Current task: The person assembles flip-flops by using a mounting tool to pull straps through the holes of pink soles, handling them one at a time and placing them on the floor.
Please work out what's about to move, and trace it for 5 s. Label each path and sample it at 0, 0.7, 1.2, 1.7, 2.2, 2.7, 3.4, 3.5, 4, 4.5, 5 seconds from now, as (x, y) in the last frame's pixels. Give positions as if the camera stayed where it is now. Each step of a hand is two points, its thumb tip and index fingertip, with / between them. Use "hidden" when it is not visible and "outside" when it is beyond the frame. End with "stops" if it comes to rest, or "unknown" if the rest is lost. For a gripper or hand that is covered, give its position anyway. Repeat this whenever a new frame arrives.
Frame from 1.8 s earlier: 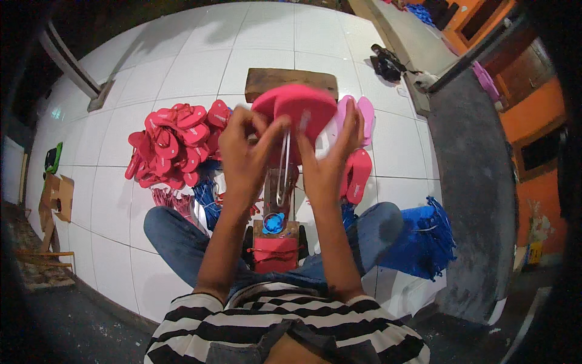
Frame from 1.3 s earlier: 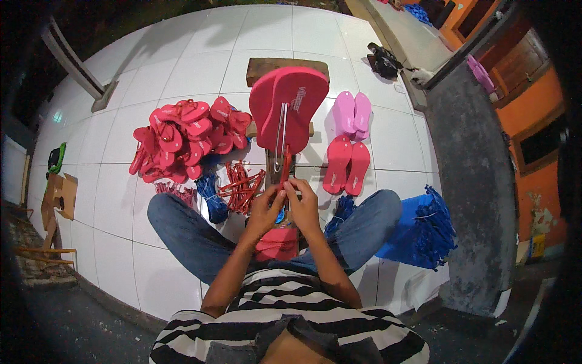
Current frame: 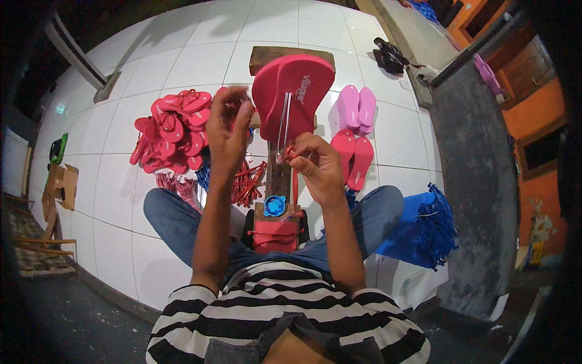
pink flip-flop sole: (296, 100) (301, 104) (297, 118) (299, 163) (296, 159) (280, 205) (271, 217) (266, 216) (256, 208) (268, 182) (268, 175)
red flip-flop strap: (289, 157) (296, 172) (288, 191) (268, 253) (277, 223) (286, 208) (273, 217) (272, 218) (265, 223) hidden hidden
left hand: (253, 106)/(247, 92) (299, 95)/(283, 81) (282, 90)/(296, 87) (291, 134)/(296, 132) (293, 149)/(292, 141) (267, 177)/(268, 172) (282, 201)/(277, 185) (277, 196)/(269, 179) (252, 187)/(250, 176) (275, 199)/(254, 182) (259, 193)/(243, 174)
right hand: (294, 163)/(295, 156) (295, 148)/(292, 144) (299, 113)/(305, 84) (297, 152)/(302, 131) (290, 164)/(294, 139) (283, 192)/(304, 176) (274, 227)/(279, 217) (271, 225)/(276, 216) (259, 228)/(265, 227) (292, 184)/(297, 168) (289, 181)/(299, 173)

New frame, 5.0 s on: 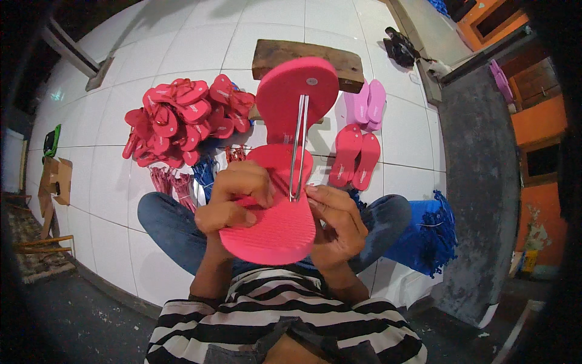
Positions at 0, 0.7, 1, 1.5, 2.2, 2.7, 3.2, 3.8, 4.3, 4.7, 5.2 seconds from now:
pink flip-flop sole: (275, 205) (286, 108) (286, 108) (286, 108) (286, 108) (286, 108) (286, 108) (295, 113) (282, 126) (280, 281) (283, 294)
red flip-flop strap: hidden (270, 183) (271, 177) (304, 176) (291, 174) (298, 175) (307, 182) (300, 166) (299, 182) hidden hidden
left hand: (265, 229)/(247, 209) (273, 130)/(246, 104) (274, 213)/(288, 204) (301, 179)/(297, 173) (288, 177)/(284, 171) (301, 190)/(296, 181) (275, 177)/(268, 162) (292, 105)/(277, 80) (283, 109)/(277, 96) (277, 251)/(266, 236) (279, 314)/(271, 313)
right hand: (299, 209)/(311, 204) (300, 141)/(312, 137) (274, 215)/(274, 210) (322, 150)/(315, 136) (333, 158)/(334, 163) (297, 171)/(304, 160) (314, 184)/(303, 179) (312, 161)/(299, 173) (330, 127)/(305, 107) (295, 219)/(293, 208) (293, 291)/(296, 273)

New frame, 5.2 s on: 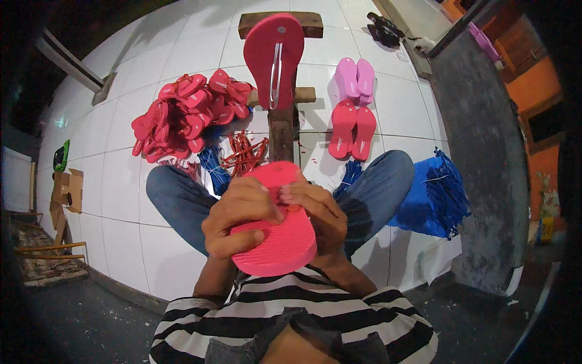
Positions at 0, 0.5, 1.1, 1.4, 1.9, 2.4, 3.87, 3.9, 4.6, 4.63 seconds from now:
pink flip-flop sole: (275, 218) (263, 182) (264, 149) (265, 171) (274, 170) (318, 162) (307, 118) stops
red flip-flop strap: hidden hidden hidden (268, 174) (278, 175) (319, 157) (311, 129) stops
red flip-flop strap: hidden hidden hidden hidden hidden (251, 149) (287, 138) (289, 139) (288, 122) (288, 121)
left hand: (272, 241)/(259, 231) (271, 175)/(248, 152) (272, 140)/(257, 119) (269, 157)/(255, 137) (256, 139)/(253, 136) (265, 150)/(264, 152) (267, 176)/(272, 182) (271, 177)/(276, 184) (233, 111)/(239, 105) (232, 105)/(238, 98)
right hand: (287, 219)/(287, 195) (284, 183)/(282, 161) (282, 148)/(281, 140) (275, 162)/(273, 156) (297, 165)/(287, 171) (335, 175)/(328, 171) (338, 134)/(328, 123) (335, 132)/(324, 121) (283, 127)/(284, 108) (284, 128)/(285, 110)

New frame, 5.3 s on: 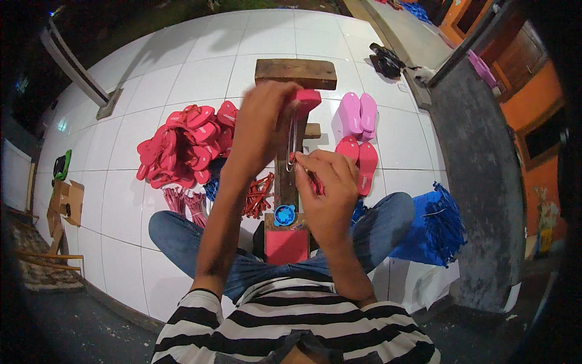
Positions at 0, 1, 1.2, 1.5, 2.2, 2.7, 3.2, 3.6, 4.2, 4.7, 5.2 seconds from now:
pink flip-flop sole: (298, 105) (288, 221) (281, 207) (276, 198) (321, 198) (306, 185) (309, 182) (313, 188) (310, 104) (309, 110) (309, 110)
red flip-flop strap: (307, 175) (286, 256) (287, 213) hidden hidden hidden hidden hidden hidden (295, 194) (291, 197)
left hand: (299, 104)/(295, 86) (286, 216)/(280, 199) (283, 206)/(278, 187) (278, 196)/(274, 179) (281, 209)/(281, 180) (277, 197)/(278, 180) (282, 201)/(283, 185) (288, 201)/(286, 182) (293, 104)/(277, 99) (296, 201)/(291, 200) (290, 205)/(288, 203)
right hand: (305, 169)/(304, 157) (296, 217)/(304, 200) (293, 212)/(309, 192) (286, 214)/(287, 216) (318, 210)/(325, 189) (309, 201)/(313, 176) (317, 198)/(317, 183) (315, 202)/(322, 180) (315, 114)/(348, 92) (293, 220)/(296, 206) (288, 217)/(288, 208)

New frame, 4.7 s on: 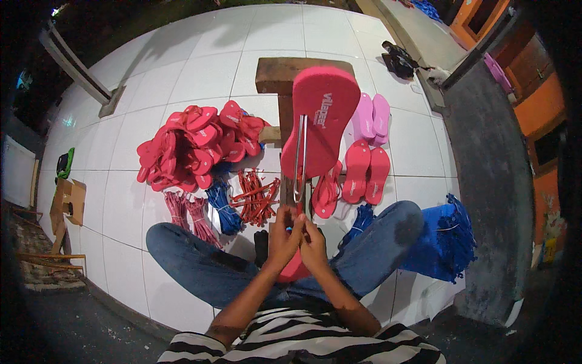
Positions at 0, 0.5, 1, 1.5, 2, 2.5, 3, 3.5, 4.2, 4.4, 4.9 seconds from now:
pink flip-flop sole: (316, 121) (316, 121) (316, 121) (316, 121) (316, 121) (316, 121) (316, 122) (307, 149) (313, 181) (316, 196) (314, 203)
red flip-flop strap: (299, 205) (295, 207) (286, 190) (273, 206) (310, 203) (312, 187) (295, 194) (318, 197) (300, 223) (294, 232) (274, 260)
left hand: (300, 214)/(295, 211) (293, 216)/(292, 214) (277, 211)/(280, 205) (276, 208)/(273, 197) (303, 211)/(300, 213) (256, 132)/(251, 120) (322, 97)/(308, 79) (293, 160)/(290, 132) (320, 176)/(315, 165) (317, 197)/(312, 177) (325, 206)/(319, 172)
right hand: (297, 231)/(301, 216) (292, 228)/(292, 218) (344, 192)/(342, 185) (292, 225)/(288, 201) (316, 212)/(309, 194) (321, 195)/(320, 185) (299, 203)/(301, 196) (313, 202)/(318, 179) (311, 194)/(316, 164) (312, 207)/(315, 166) (305, 215)/(306, 173)

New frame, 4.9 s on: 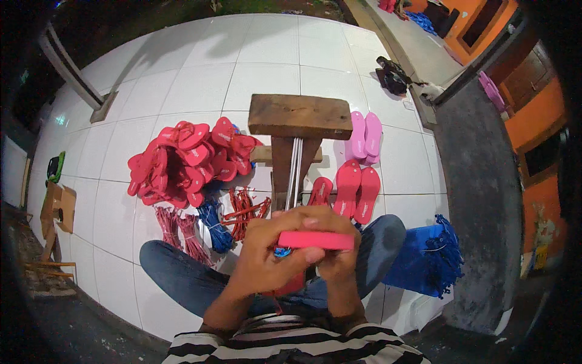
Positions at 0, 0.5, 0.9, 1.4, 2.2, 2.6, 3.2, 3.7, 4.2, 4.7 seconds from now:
pink flip-flop sole: (312, 244) (316, 228) (287, 276) (272, 267) (279, 249) (279, 250) (272, 247) (278, 237) (273, 215) (274, 232)
red flip-flop strap: (276, 300) (285, 308) (300, 329) (308, 310) hidden hidden hidden hidden hidden hidden
left hand: (324, 255)/(318, 219) (323, 228)/(320, 211) (278, 261)/(281, 249) (264, 237)/(263, 230) (293, 278)/(262, 264) (286, 281)/(260, 273) (264, 280)/(255, 266) (308, 253)/(250, 215) (297, 224)/(251, 185) (288, 239)/(247, 205)
right hand: (305, 259)/(306, 220) (311, 243)/(313, 210) (291, 266)/(306, 246) (265, 274)/(273, 271) (305, 256)/(317, 240) (301, 255)/(316, 246) (295, 254)/(309, 247) (302, 261)/(313, 251) (301, 245)/(311, 237) (302, 253)/(318, 245)

